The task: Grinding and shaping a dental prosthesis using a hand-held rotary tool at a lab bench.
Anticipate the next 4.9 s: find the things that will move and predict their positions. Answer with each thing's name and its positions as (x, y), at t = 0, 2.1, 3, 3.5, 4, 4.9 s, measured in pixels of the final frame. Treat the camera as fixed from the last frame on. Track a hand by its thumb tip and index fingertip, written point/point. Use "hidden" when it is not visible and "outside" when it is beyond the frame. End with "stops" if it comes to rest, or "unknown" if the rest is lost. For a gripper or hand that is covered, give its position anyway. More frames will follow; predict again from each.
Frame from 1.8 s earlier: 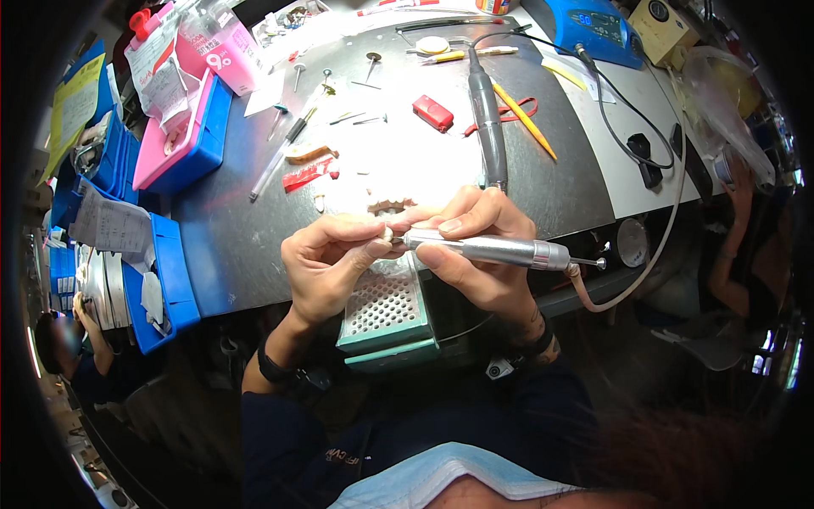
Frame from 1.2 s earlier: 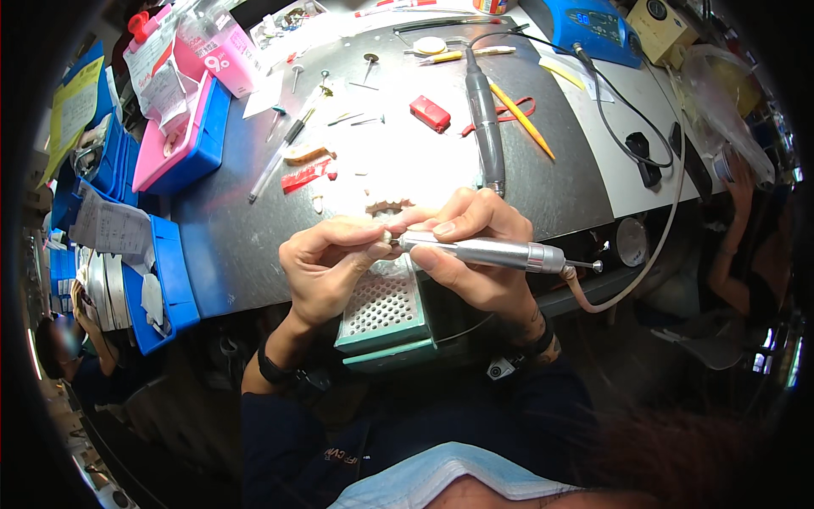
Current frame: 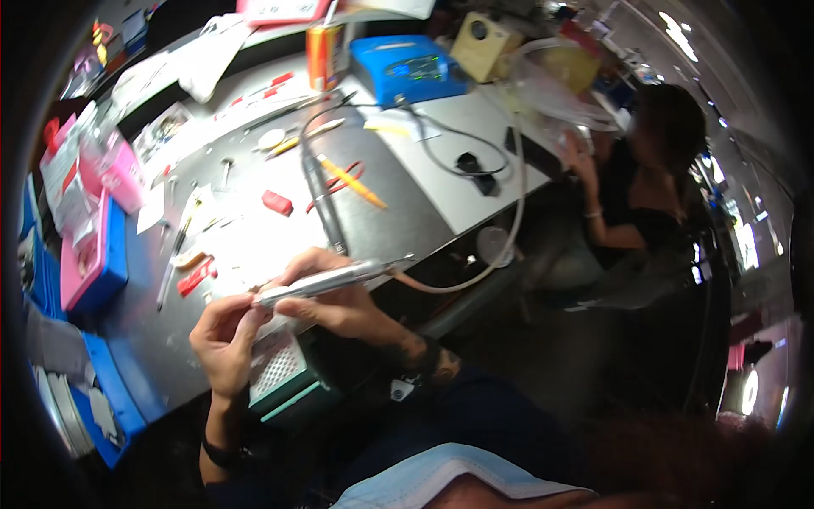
silver rotary handpiece with hose: (323, 281) (334, 287) (327, 299) stops
left hand: (254, 312)/(249, 297) (262, 320)/(253, 302) stops
right hand: (282, 311)/(280, 284) (292, 305)/(294, 295) (283, 317)/(288, 305) stops

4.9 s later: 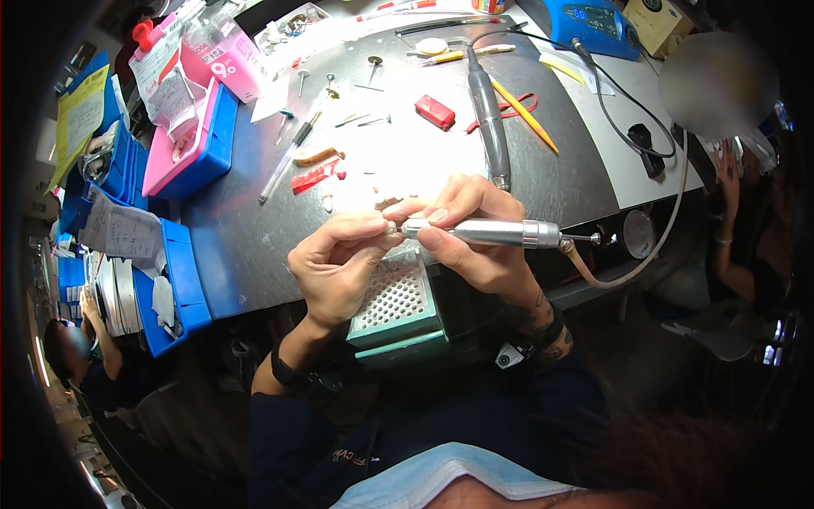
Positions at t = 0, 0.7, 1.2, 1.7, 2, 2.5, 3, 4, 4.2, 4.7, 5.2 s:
left hand: (387, 242)/(381, 224) (388, 236)/(388, 208) (383, 240)/(385, 217) (383, 241)/(386, 220) (381, 240)/(386, 222) (382, 239)/(387, 222) (383, 237)/(382, 213) (384, 247)/(380, 227) (384, 246)/(380, 226) (387, 248)/(383, 230) (386, 250)/(385, 233)
right hand: (424, 236)/(438, 224) (440, 227)/(456, 213) (431, 234)/(443, 218) (425, 235)/(439, 223) (430, 233)/(444, 219) (430, 234)/(447, 224) (435, 233)/(452, 218) (426, 239)/(442, 229) (426, 239)/(442, 225) (434, 236)/(451, 222) (425, 243)/(441, 229)

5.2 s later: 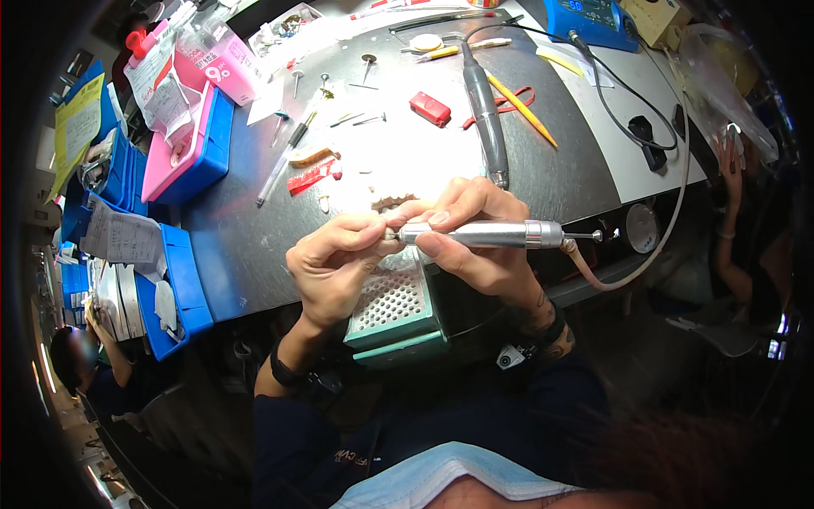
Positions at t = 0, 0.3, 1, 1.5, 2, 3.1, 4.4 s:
silver rotary handpiece with hose: (485, 234) (485, 233) (501, 204) (476, 204) (473, 202) (502, 207) (528, 217)
small white dental crown: (388, 234) (387, 234) (379, 220) (366, 213) (358, 215) (396, 231) hidden
left hand: (383, 249)/(382, 232) (383, 249)/(381, 234) (371, 231)/(382, 204) (349, 223)/(356, 199) (350, 222)/(354, 200) (392, 241)/(384, 219) (384, 192)/(382, 179)
right hand: (422, 242)/(438, 227) (423, 242)/(439, 227) (450, 218)/(459, 190) (417, 223)/(420, 191) (414, 229)/(422, 195) (452, 221)/(457, 199) (482, 226)/(494, 202)

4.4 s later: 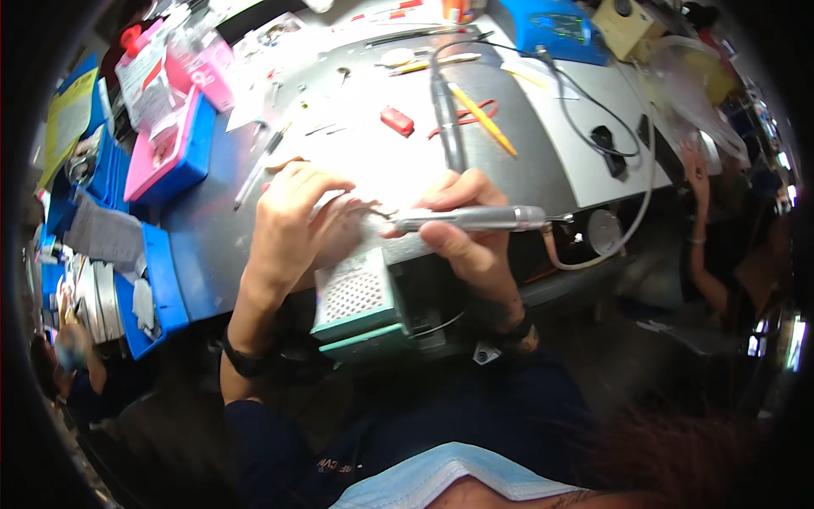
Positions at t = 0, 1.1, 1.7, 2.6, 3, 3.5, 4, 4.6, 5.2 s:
silver rotary handpiece with hose: (472, 218) (736, 362) (699, 325) (687, 358) (656, 326) (551, 240) (435, 196) (433, 194) (436, 215)
left hand: (346, 201)/(344, 188) (332, 213)/(333, 197) (657, 278)/(676, 270) (688, 313)/(693, 319) (507, 195)/(510, 179) (344, 212)/(335, 200) (352, 221)/(341, 189) (347, 216)/(347, 194) (352, 220)/(351, 199)
right hand: (430, 227)/(442, 206) (731, 390)/(752, 369) (688, 325)/(697, 317) (689, 368)/(690, 358) (674, 360)/(678, 346) (494, 241)/(507, 219) (386, 205)/(395, 186) (384, 204)/(394, 192) (396, 232)/(407, 202)

